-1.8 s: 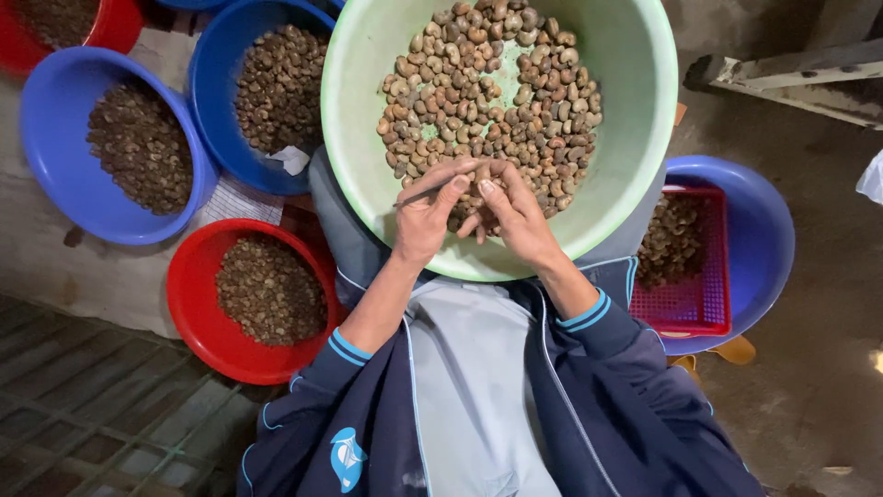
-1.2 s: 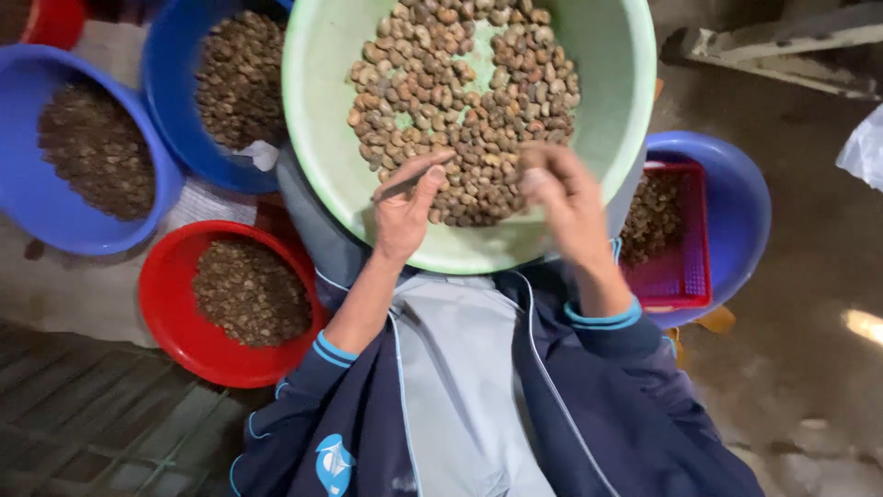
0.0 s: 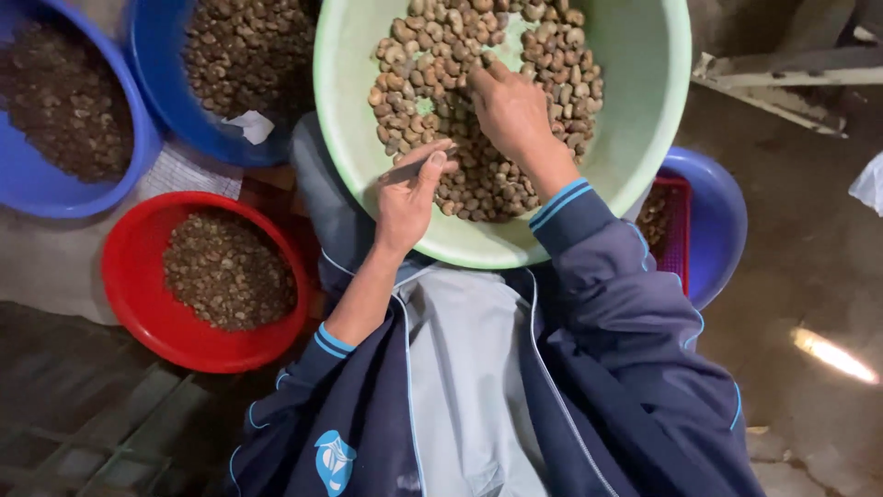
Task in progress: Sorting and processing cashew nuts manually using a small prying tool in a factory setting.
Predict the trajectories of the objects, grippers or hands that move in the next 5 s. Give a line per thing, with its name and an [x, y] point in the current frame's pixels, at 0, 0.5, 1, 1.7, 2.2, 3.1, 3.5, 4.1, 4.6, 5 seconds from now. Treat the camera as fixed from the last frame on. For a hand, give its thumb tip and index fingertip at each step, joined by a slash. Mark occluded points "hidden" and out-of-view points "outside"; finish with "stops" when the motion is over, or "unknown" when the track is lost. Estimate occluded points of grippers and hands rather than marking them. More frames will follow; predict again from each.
small metal prying knife: [415, 167] [415, 165] [439, 171] [439, 176] [438, 180] [427, 161] [409, 164] [403, 161] [440, 179] [445, 180]
left hand: [441, 161]/[447, 146] [436, 158]/[448, 144] [463, 161]/[479, 140] [470, 167]/[486, 152] [470, 169]/[485, 151] [450, 155]/[460, 141] [437, 161]/[441, 141] [424, 157]/[433, 137] [466, 172]/[482, 152] [472, 173]/[486, 159]
right hand: [482, 97]/[478, 81] [478, 115]/[485, 107] [492, 165]/[496, 147] [500, 169]/[503, 153] [499, 170]/[495, 157] [686, 219]/[698, 206] [507, 113]/[510, 94] [466, 105]/[477, 107] [502, 163]/[488, 138] [503, 172]/[495, 150]

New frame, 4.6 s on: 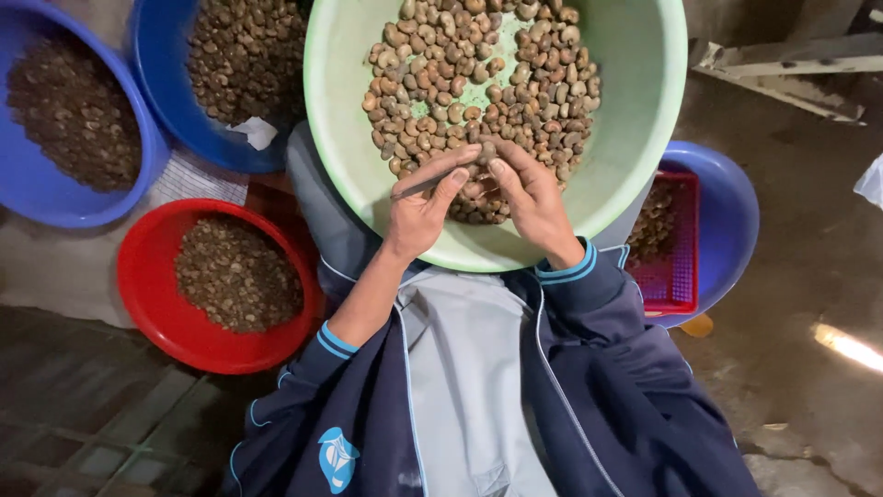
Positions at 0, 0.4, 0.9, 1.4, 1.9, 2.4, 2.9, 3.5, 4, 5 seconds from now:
small metal prying knife: [433, 181] [438, 182] [441, 181] [429, 180] [441, 185] [441, 172] [386, 166] [354, 174] [411, 173] [431, 184]
cashew nut: [488, 152] [493, 162] [489, 160] [484, 171] [486, 172] [675, 214] hidden hidden hidden hidden
cashew nut: hidden hidden hidden hidden hidden hidden hidden hidden [484, 149] [494, 169]
left hand: [459, 173]/[475, 153] [466, 174]/[480, 159] [467, 173]/[482, 157] [457, 172]/[473, 158] [468, 179]/[484, 163] [466, 169]/[479, 154] [408, 155]/[415, 133] [367, 161]/[372, 129] [425, 165]/[442, 143] [460, 179]/[476, 165]
right hand: [496, 162]/[482, 137] [498, 171]/[490, 150] [493, 175]/[493, 155] [480, 185]/[493, 165] [487, 183]/[490, 181] [656, 223]/[674, 221] [624, 169]/[639, 147] [394, 124]/[378, 97] [485, 154]/[487, 130] [495, 184]/[494, 152]

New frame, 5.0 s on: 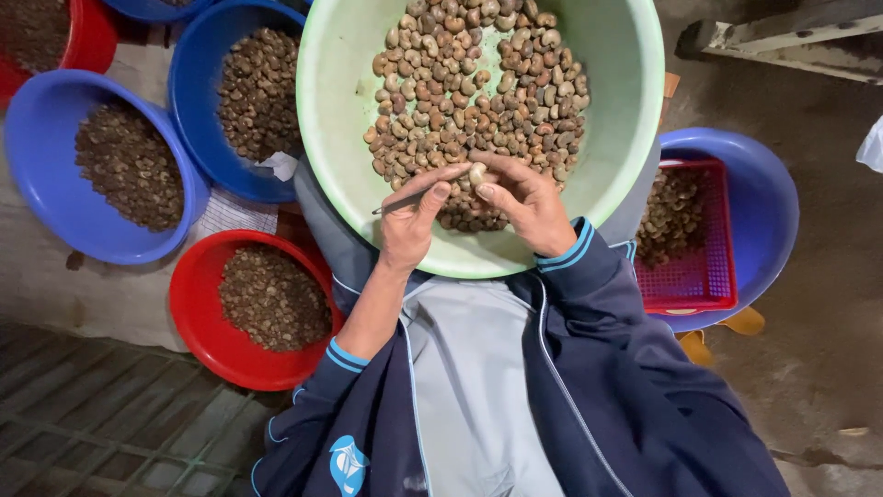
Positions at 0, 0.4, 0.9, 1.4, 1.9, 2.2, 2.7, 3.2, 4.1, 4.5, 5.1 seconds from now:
small metal prying knife: [417, 196] [421, 197] [423, 200] [411, 191] [371, 179] [354, 182] [359, 183] [412, 194] [411, 197] [403, 194] [362, 180]
cashew nut: [479, 174] [472, 174] [471, 177] [589, 180] hidden hidden hidden hidden hidden hidden hidden
cashew nut: hidden hidden hidden hidden hidden hidden hidden [462, 169] [466, 178] [519, 168] hidden
left hand: [443, 187]/[459, 173] [445, 189]/[460, 175] [450, 190]/[464, 178] [438, 184]/[451, 172] [392, 167]/[402, 151] [367, 167]/[377, 145] [375, 171]/[384, 148] [436, 180]/[448, 163] [440, 189]/[453, 173] [433, 183]/[446, 171] [385, 168]/[390, 148]
right hand: [481, 188]/[477, 157] [476, 190]/[475, 155] [475, 193]/[472, 159] [579, 193]/[585, 159] [699, 213]/[725, 188] [492, 166]/[484, 145] [441, 166]/[438, 159] [463, 179]/[461, 149] [468, 189]/[466, 158] [515, 181]/[522, 150] [688, 201]/[714, 175]

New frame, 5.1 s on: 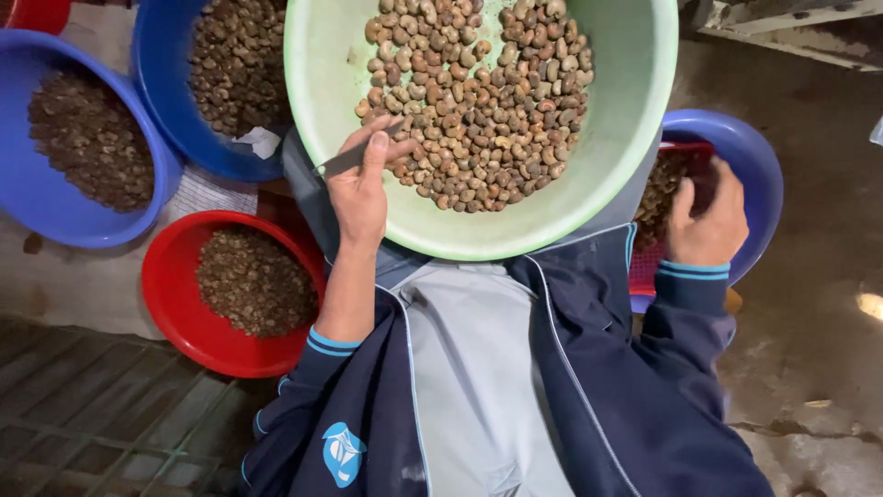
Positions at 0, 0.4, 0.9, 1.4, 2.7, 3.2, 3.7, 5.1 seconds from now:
small metal prying knife: [356, 155] [344, 160] [351, 156] [361, 157] [416, 175] [409, 173] [414, 178] [427, 161]
cashew nut: hidden hidden hidden hidden [473, 156] [475, 155] [477, 155] [672, 192]
left hand: [382, 142]/[386, 121] [364, 144]/[373, 122] [370, 144]/[382, 121] [382, 144]/[391, 124] [446, 165]/[462, 151] [445, 167]/[460, 151] [444, 167]/[460, 151] [454, 160]/[464, 149]
right hand: [685, 186]/[713, 160] [430, 142]/[426, 136] [429, 148]/[421, 143] [440, 155]/[435, 147] [474, 169]/[479, 139] [479, 168]/[479, 138] [487, 168]/[480, 139] [649, 199]/[679, 178]

